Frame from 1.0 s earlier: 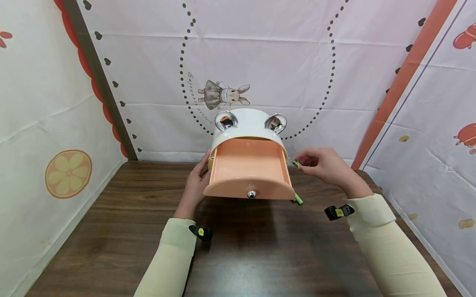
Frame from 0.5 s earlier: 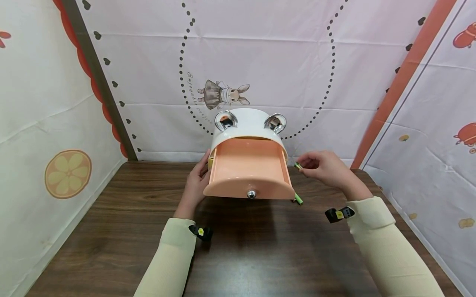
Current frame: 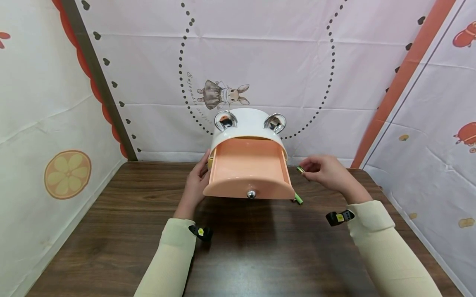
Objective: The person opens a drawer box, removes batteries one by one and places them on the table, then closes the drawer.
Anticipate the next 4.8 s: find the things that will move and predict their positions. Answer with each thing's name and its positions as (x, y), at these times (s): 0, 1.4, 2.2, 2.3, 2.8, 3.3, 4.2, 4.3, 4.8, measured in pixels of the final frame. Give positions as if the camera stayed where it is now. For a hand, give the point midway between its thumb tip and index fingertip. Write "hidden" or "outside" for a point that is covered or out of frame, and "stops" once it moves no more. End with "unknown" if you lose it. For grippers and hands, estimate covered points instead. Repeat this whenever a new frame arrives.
green and black battery: (302, 171) (307, 180) (308, 188) (308, 188) (309, 192) (308, 194) (305, 196) stops
right hand: (298, 172) (304, 180) (304, 186) (305, 187) (306, 190) (305, 193) (302, 198) stops

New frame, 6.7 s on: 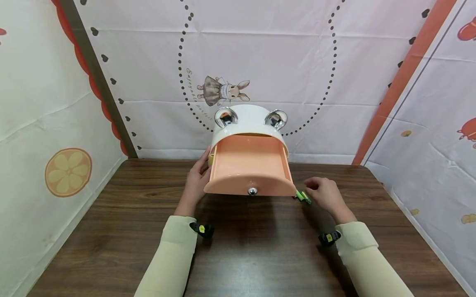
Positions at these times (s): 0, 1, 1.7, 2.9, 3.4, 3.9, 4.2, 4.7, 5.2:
right hand: (304, 186) (301, 176) (297, 176) (284, 190) (266, 197) (252, 198) (248, 198) (246, 194) (249, 191)

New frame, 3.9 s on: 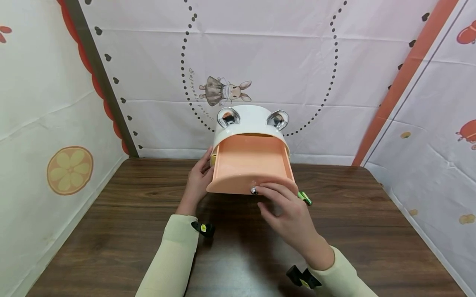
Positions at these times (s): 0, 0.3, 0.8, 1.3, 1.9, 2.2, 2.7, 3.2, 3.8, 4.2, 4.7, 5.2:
peach drawer with silver knob: (252, 182) (252, 182) (252, 182) (255, 177) (255, 164) (254, 159) (252, 152) (251, 147) stops
right hand: (254, 198) (250, 197) (249, 194) (252, 190) (251, 175) (250, 171) (248, 161) (247, 155) (248, 151) stops

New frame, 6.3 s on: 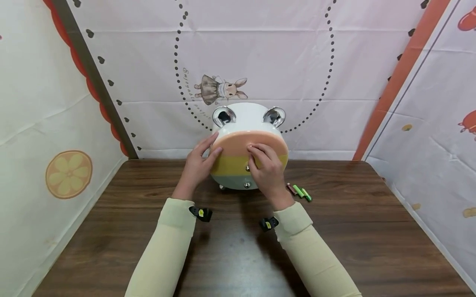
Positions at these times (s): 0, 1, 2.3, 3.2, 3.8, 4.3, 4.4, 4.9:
yellow drawer with silver knob: (243, 167) (243, 167) (245, 166) (247, 175) (248, 179) (249, 183) (249, 184) (250, 188)
left hand: (217, 139) (215, 140) (214, 140) (213, 143) (214, 143) (213, 144) (213, 144) (211, 150)
right hand: (245, 152) (247, 166) (242, 168) (244, 179) (244, 183) (244, 188) (244, 189) (246, 194)

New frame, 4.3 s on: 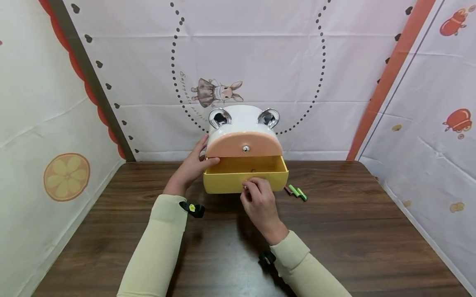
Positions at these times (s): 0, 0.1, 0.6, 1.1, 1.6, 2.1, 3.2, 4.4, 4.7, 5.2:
left hand: (210, 145) (210, 145) (208, 151) (207, 155) stops
right hand: (240, 187) (240, 188) (242, 193) (243, 194) (241, 195) (241, 197) (248, 173) (252, 169) (252, 176) (254, 180)

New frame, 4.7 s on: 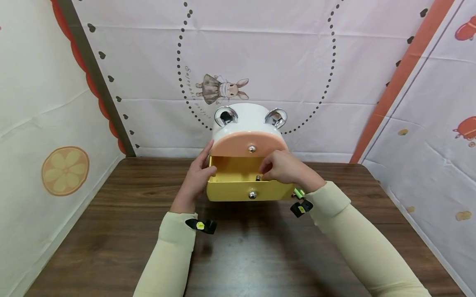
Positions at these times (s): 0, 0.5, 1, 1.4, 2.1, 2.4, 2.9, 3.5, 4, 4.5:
black and silver battery: (258, 177) (258, 177) (258, 177) (250, 177) (244, 179) (247, 179) (251, 178) (263, 173) (273, 172) (284, 168)
right hand: (258, 177) (259, 181) (259, 184) (255, 178) (241, 181) (244, 182) (249, 180) (260, 175) (268, 172) (279, 168)

